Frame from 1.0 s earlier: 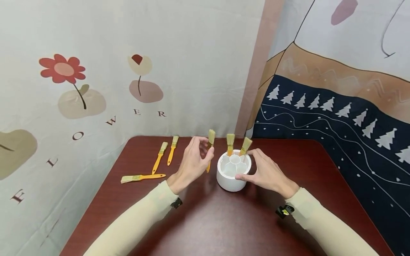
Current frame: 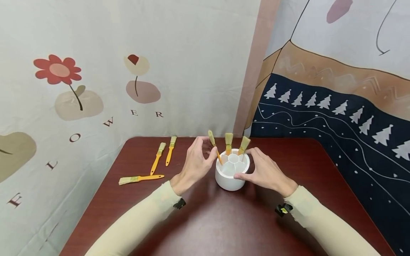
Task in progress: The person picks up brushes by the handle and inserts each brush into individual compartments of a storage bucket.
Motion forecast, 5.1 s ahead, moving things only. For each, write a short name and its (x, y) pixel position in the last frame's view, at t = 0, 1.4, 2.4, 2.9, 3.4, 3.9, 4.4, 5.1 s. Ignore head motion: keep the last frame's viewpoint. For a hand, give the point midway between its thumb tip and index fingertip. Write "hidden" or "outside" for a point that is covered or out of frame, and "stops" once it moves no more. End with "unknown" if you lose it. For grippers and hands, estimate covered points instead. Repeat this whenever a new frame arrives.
yellow-handled brush: (141, 178) (141, 178) (141, 178) (141, 178) (141, 178) (140, 179) (140, 179) (149, 182)
left hand: (209, 145) (211, 154) (196, 157) (179, 162) (161, 168) (146, 175) (144, 179) (154, 182)

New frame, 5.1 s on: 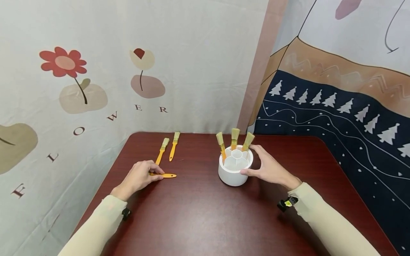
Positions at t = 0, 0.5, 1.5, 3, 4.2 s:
yellow-handled brush: (158, 175) (177, 179) (200, 171) (207, 163) (207, 145)
left hand: (157, 177) (176, 180) (195, 174) (201, 165) (201, 147)

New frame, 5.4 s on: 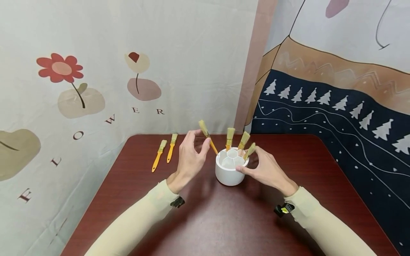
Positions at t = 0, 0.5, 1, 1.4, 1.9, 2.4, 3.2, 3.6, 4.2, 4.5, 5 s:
yellow-handled brush: (209, 139) (218, 147) (220, 154) (218, 152) (212, 145) stops
yellow-handled brush: (172, 147) (172, 147) (172, 147) (172, 147) (172, 147) (172, 147) (181, 146) (185, 150) (194, 158) stops
left hand: (202, 136) (209, 146) (211, 152) (211, 153) (198, 148) (182, 147) (183, 153) (186, 157) (190, 161) (192, 161) (195, 161)

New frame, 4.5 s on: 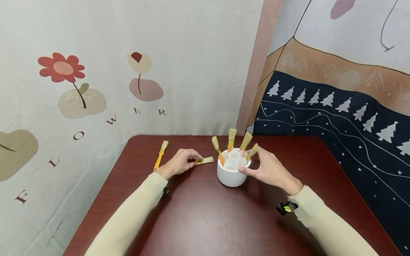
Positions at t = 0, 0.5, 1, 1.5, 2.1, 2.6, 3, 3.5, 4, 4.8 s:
yellow-handled brush: (199, 162) (200, 161) (199, 159) (196, 147) (200, 142) (209, 143) (211, 143) (216, 146) (220, 152) (220, 153)
left hand: (194, 162) (197, 163) (196, 159) (193, 148) (197, 142) (203, 139) (205, 138) (209, 143) (214, 150) (215, 156)

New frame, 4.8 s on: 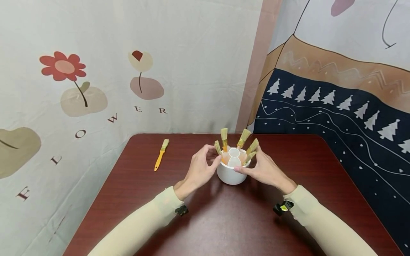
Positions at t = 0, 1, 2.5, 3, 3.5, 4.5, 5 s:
yellow-handled brush: (161, 154) (161, 154) (161, 154) (161, 154) (161, 154) (178, 156) (184, 159)
left hand: (215, 154) (209, 154) (169, 148) (155, 152) (156, 155) (168, 158) (177, 159)

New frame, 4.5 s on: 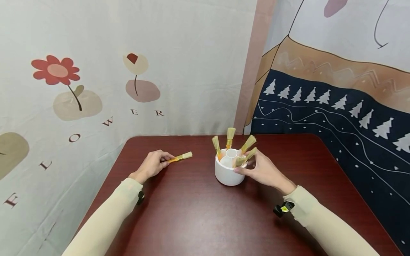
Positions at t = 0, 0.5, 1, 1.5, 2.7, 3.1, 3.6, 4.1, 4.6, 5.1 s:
yellow-handled brush: (176, 159) (181, 162) (184, 161) (185, 161) (187, 158) (188, 154) (191, 149) (198, 147) (204, 147) (206, 146)
left hand: (165, 161) (174, 162) (181, 163) (180, 164) (182, 160) (184, 156) (186, 151) (194, 150) (198, 151) (199, 149)

